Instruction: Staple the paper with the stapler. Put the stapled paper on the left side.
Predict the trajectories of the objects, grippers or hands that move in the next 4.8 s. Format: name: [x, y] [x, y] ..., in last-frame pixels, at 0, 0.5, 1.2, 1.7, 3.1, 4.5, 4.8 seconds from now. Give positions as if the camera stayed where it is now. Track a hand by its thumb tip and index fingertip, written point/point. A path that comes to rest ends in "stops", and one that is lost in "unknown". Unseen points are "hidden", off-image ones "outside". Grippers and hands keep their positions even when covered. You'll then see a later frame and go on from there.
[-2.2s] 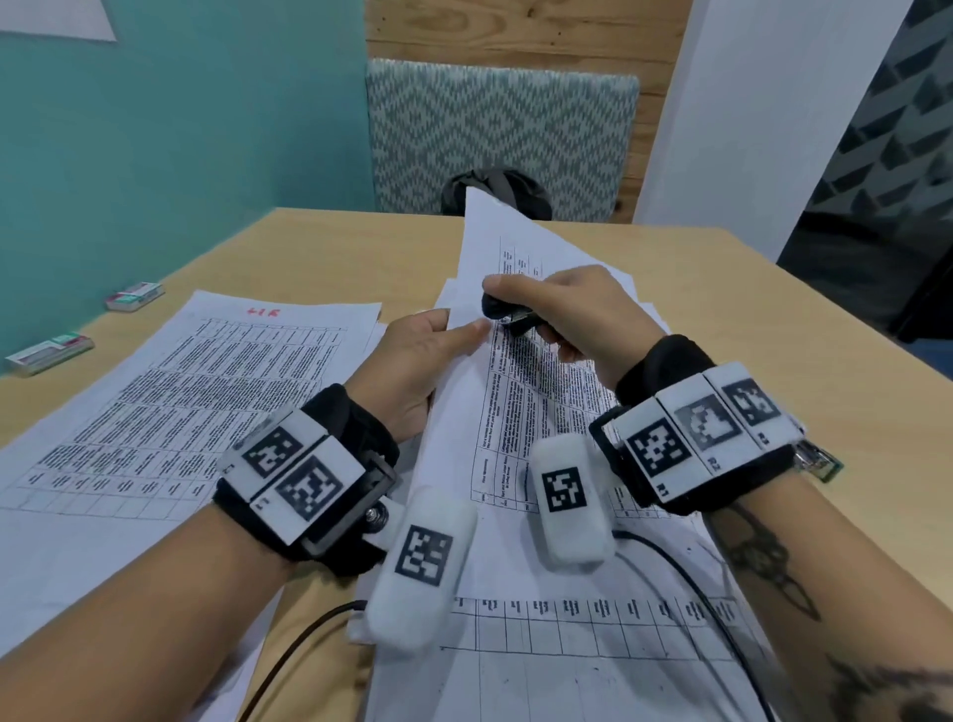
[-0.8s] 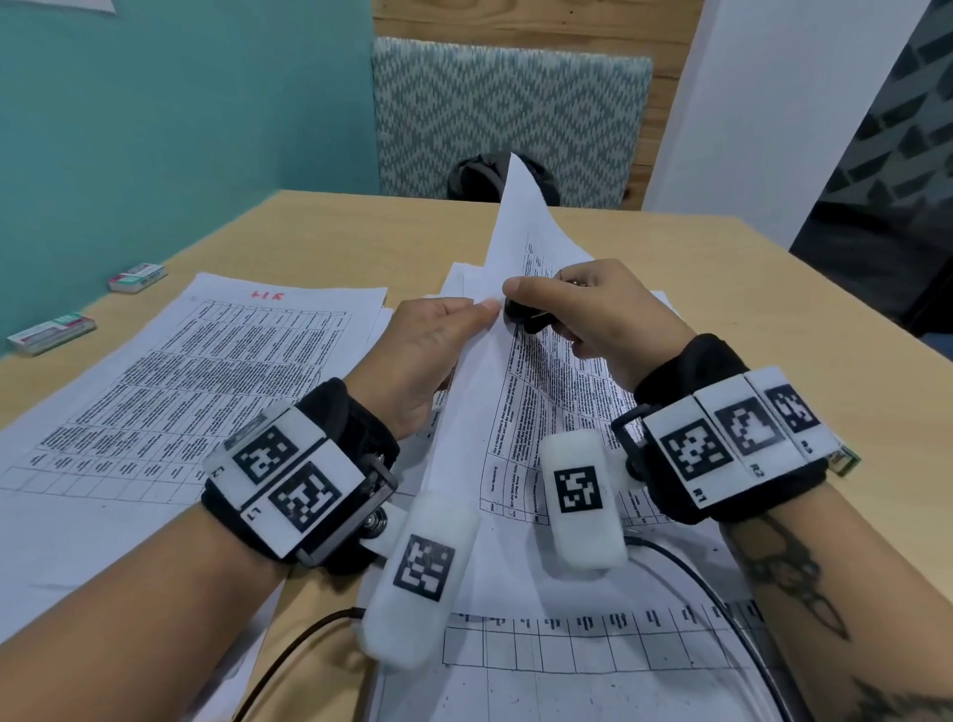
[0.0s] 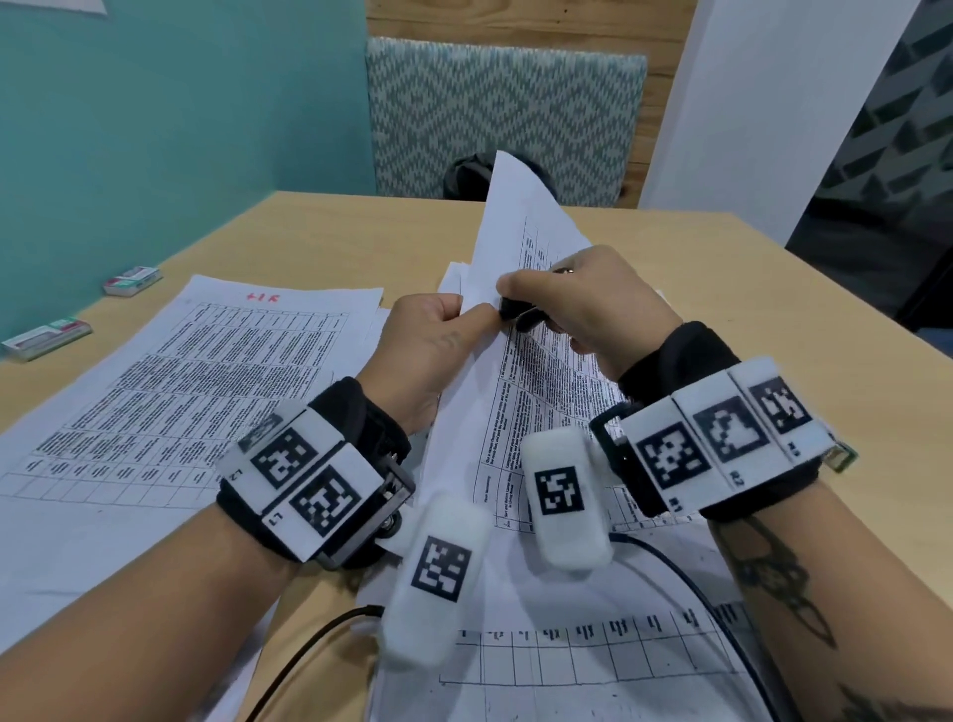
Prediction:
small black stapler: [520, 313] [561, 328] [645, 347] [633, 408] [596, 482] [592, 474] [599, 315]
printed paper set with table: [543, 424] [543, 432] [473, 328] [166, 430] [152, 433] stops
printed paper set with table: hidden hidden [604, 466] [604, 466] [604, 466] [580, 447] [586, 408]
left hand: [524, 306]/[499, 303] [498, 327]/[486, 339] [425, 250]/[433, 204] [43, 420]/[96, 342] [413, 614]/[437, 415] [517, 386]/[467, 385] [494, 297]/[470, 297]
right hand: [501, 284]/[512, 314] [538, 311]/[584, 341] [611, 339]/[698, 329] [583, 398]/[659, 388] [566, 483]/[613, 461] [556, 469]/[604, 457] [565, 289]/[624, 323]

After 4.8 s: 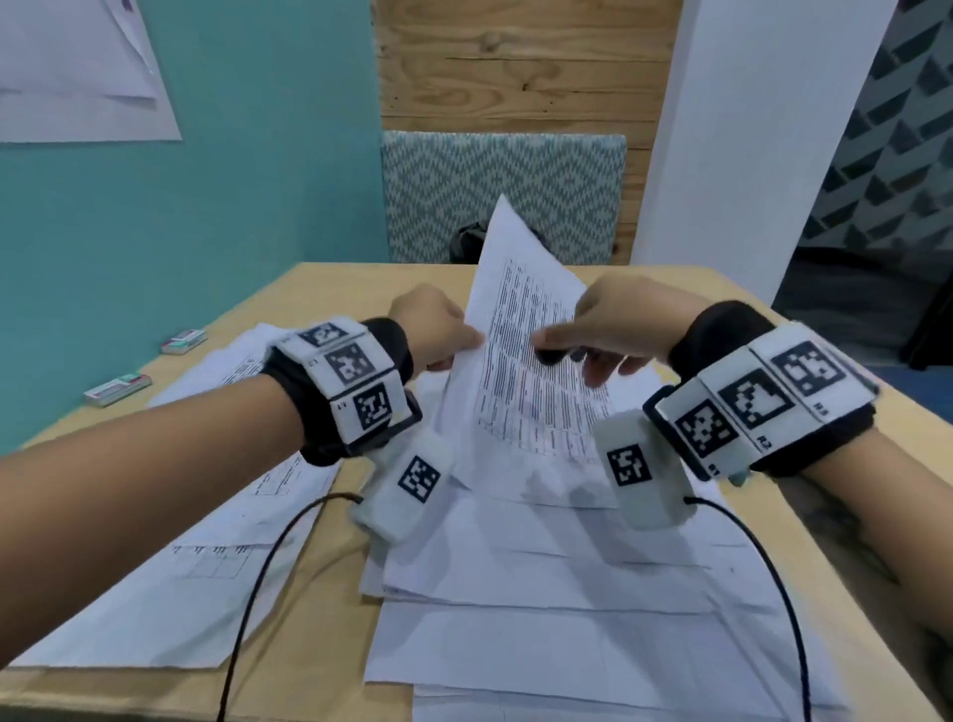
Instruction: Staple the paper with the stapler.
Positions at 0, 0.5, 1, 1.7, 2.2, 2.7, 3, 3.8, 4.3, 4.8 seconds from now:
small black stapler: [552, 353] [538, 281] [532, 230] [520, 294] [479, 356] [469, 365] [465, 371] [473, 380] [483, 370] [481, 373]
printed paper set with table: [543, 424] [491, 384] [462, 365] [505, 425] [507, 441] [502, 441] [504, 451] [501, 459] [496, 447] [500, 449]
left hand: [477, 343]/[454, 343] [462, 256]/[461, 261] [415, 221]/[434, 244] [424, 345]/[446, 352] [443, 362]/[458, 370] [447, 376]/[457, 383] [447, 376]/[468, 383] [452, 374]/[469, 382] [460, 378]/[464, 382] [477, 367]/[457, 393]
right hand: [525, 334]/[572, 359] [523, 243]/[519, 294] [527, 178]/[531, 244] [502, 253]/[506, 315] [460, 324]/[476, 363] [448, 337]/[487, 372] [437, 338]/[459, 382] [444, 355]/[462, 384] [453, 346]/[468, 373] [452, 350]/[467, 379]

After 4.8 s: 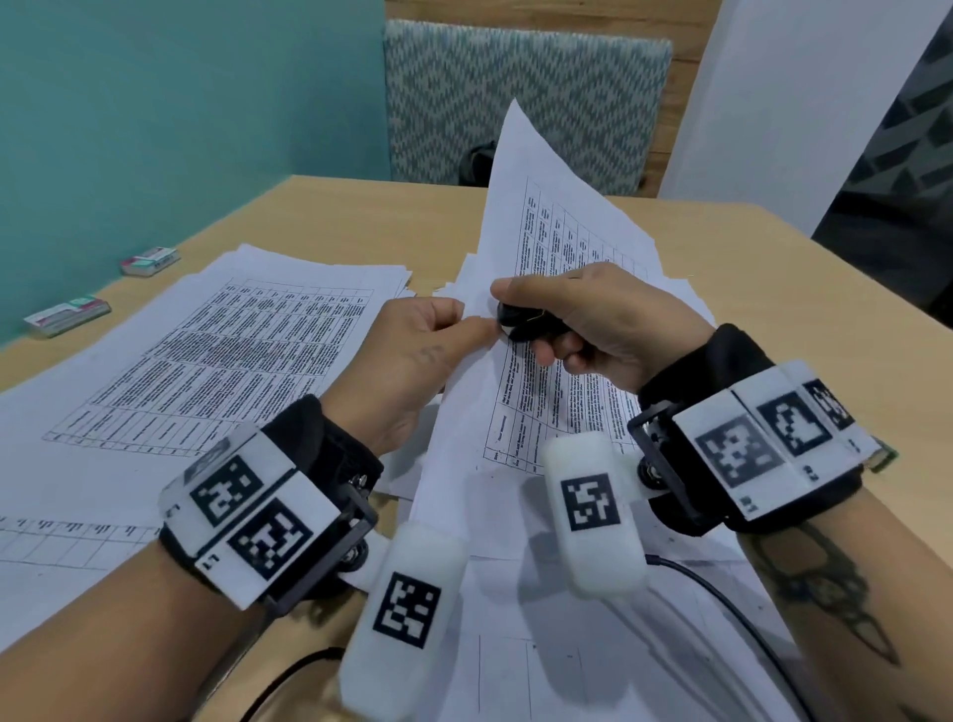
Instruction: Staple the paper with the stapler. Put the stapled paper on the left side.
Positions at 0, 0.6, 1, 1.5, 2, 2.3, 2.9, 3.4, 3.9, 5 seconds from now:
small black stapler: [526, 322] [550, 302] [543, 266] [500, 287] [502, 305] [508, 301] [506, 304] [504, 277] [548, 293] [753, 406]
printed paper set with table: [551, 424] [552, 426] [549, 426] [538, 422] [539, 421] [539, 420] [536, 424] [529, 429] [544, 436] [520, 337]
left hand: [525, 314]/[489, 345] [495, 329]/[479, 318] [482, 336]/[497, 303] [475, 306]/[482, 309] [474, 312]/[479, 323] [477, 310]/[478, 320] [504, 310]/[486, 322] [490, 319]/[480, 324] [490, 321]/[490, 336] [484, 205]/[479, 154]
right hand: [488, 290]/[507, 329] [525, 281]/[560, 310] [504, 224]/[522, 277] [461, 248]/[503, 304] [460, 269]/[505, 295] [471, 267]/[504, 295] [471, 274]/[494, 309] [486, 279]/[526, 282] [514, 271]/[536, 303] [714, 381]/[750, 415]

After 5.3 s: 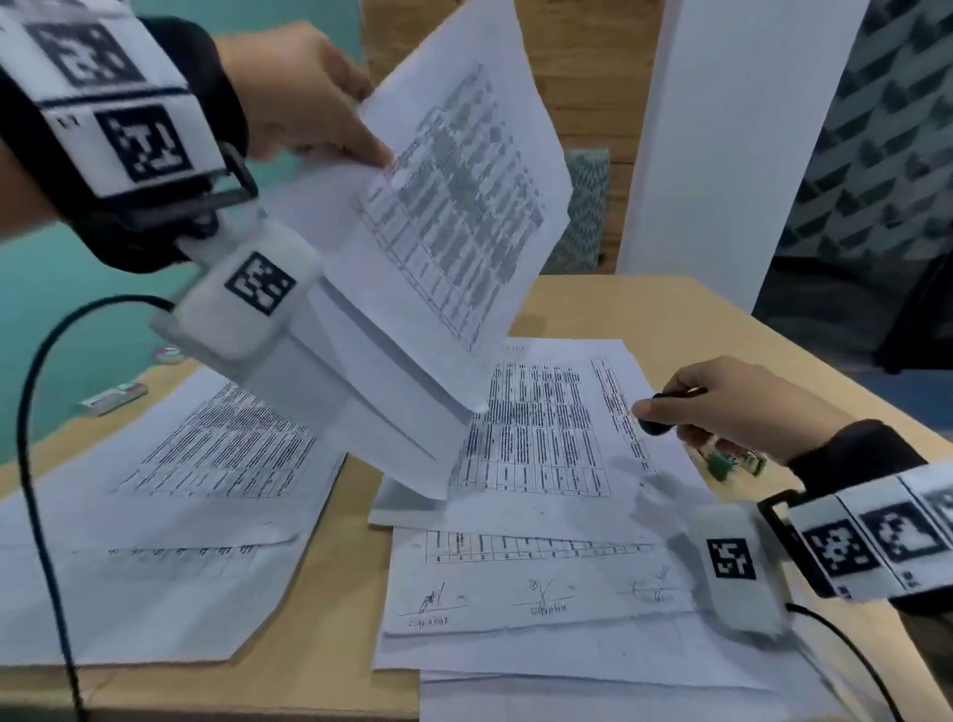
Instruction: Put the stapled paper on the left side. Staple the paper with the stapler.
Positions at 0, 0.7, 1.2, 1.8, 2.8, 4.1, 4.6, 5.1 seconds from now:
small black stapler: [661, 418] [580, 480] [574, 484] [573, 489] [479, 352] [472, 379] [472, 379] [482, 374]
printed paper set with table: [424, 283] [212, 479] [191, 476] stops
printed paper set with signatures: [543, 469] [543, 469] [543, 469] [543, 469] [492, 426] [477, 431] [478, 434] [480, 426]
left hand: [399, 158]/[394, 129] [114, 469]/[149, 429] [213, 531]/[249, 490] [411, 445]/[394, 444] [448, 400]/[454, 390] [455, 393]/[467, 393] [459, 389]/[465, 390] [461, 377]/[465, 383]
right hand: [625, 402]/[656, 426] [550, 472]/[583, 487] [545, 473]/[585, 483] [542, 480]/[587, 493] [459, 322]/[475, 363] [446, 348]/[471, 379] [457, 355]/[477, 387] [458, 350]/[471, 379]

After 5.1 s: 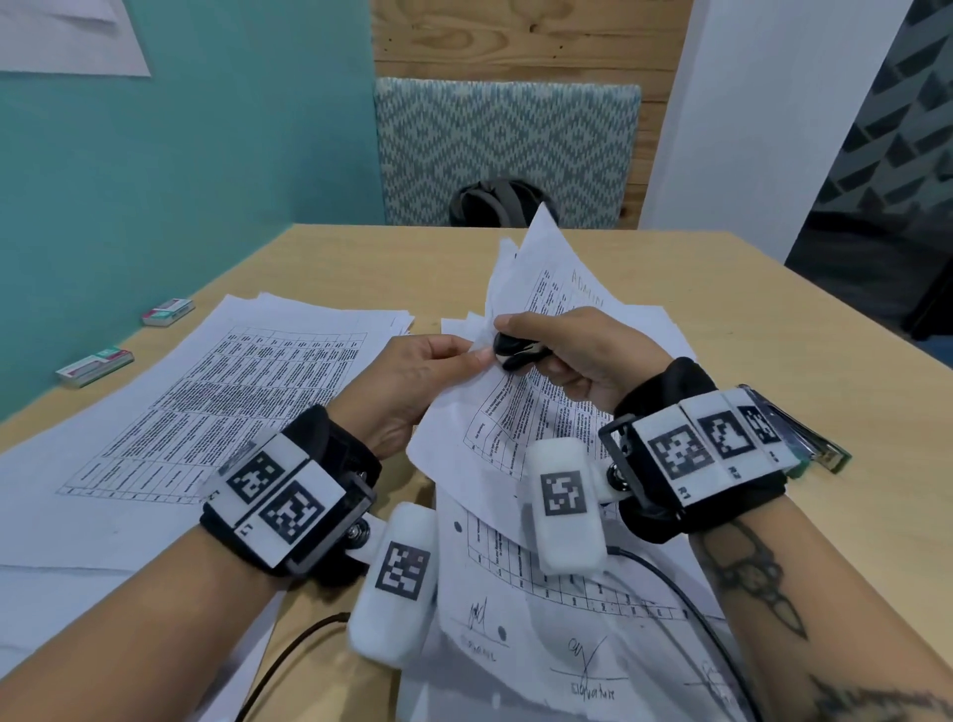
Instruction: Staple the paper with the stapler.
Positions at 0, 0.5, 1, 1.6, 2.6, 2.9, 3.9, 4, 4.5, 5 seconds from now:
small black stapler: [518, 350] [508, 349] [507, 346] [510, 352] [579, 345] [520, 296] [552, 312] [553, 308] [517, 322] [514, 329]
printed paper set with signatures: [543, 439] [543, 447] [543, 447] [546, 447] [557, 461] [563, 479] [577, 455] [573, 464] [553, 456] [552, 452]
left hand: [492, 353]/[498, 361] [494, 349]/[495, 367] [502, 348]/[499, 367] [507, 355]/[499, 374] [460, 392]/[475, 371] [473, 374]/[488, 363] [515, 370]/[516, 364] [508, 358]/[516, 341] [503, 357]/[513, 339] [499, 361]/[509, 339]
right hand: [490, 321]/[505, 356] [494, 327]/[523, 355] [485, 322]/[522, 350] [484, 326]/[514, 357] [563, 334]/[614, 354] [490, 263]/[506, 310] [533, 277]/[551, 323] [535, 274]/[554, 315] [492, 290]/[550, 317] [487, 299]/[526, 323]

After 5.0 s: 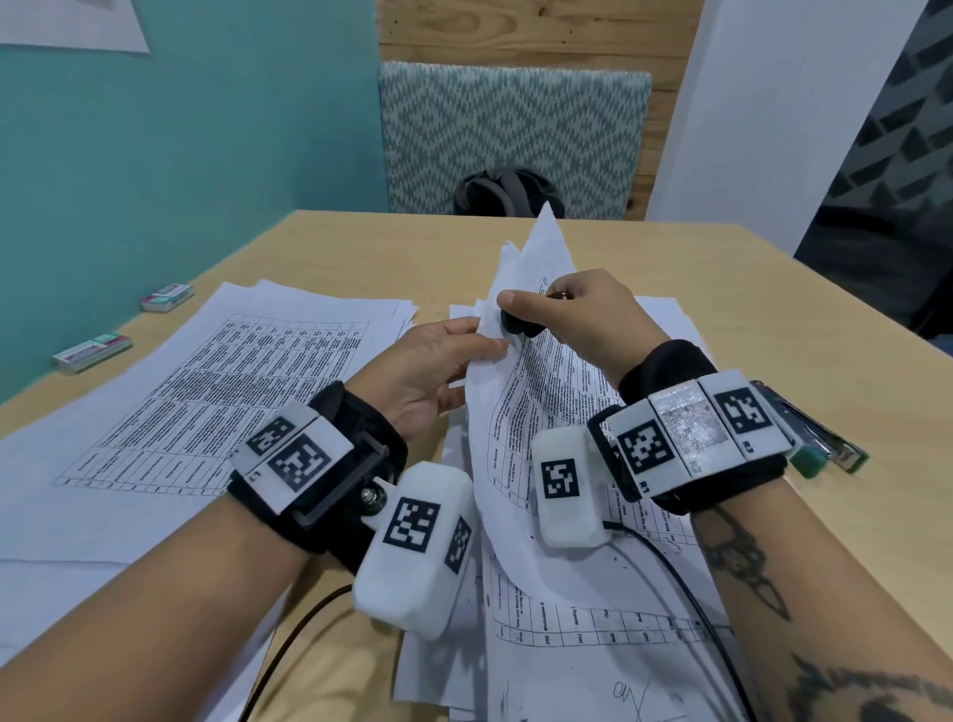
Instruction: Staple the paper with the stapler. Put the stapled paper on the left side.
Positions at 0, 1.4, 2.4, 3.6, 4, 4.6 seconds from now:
small black stapler: [523, 320] [519, 320] [626, 365] [628, 471] [622, 484] [613, 480]
printed paper set with signatures: [558, 447] [556, 437] [557, 469] [200, 461] [35, 614] [35, 614]
left hand: [506, 353]/[516, 331] [533, 324]/[503, 354] [455, 384]/[452, 349] [96, 480]/[152, 368] outside/[221, 547] [482, 498]/[464, 471]
right hand: [495, 289]/[534, 314] [502, 303]/[556, 319] [601, 352]/[666, 362] [590, 463]/[648, 474] [584, 471]/[651, 479] [574, 463]/[637, 476]

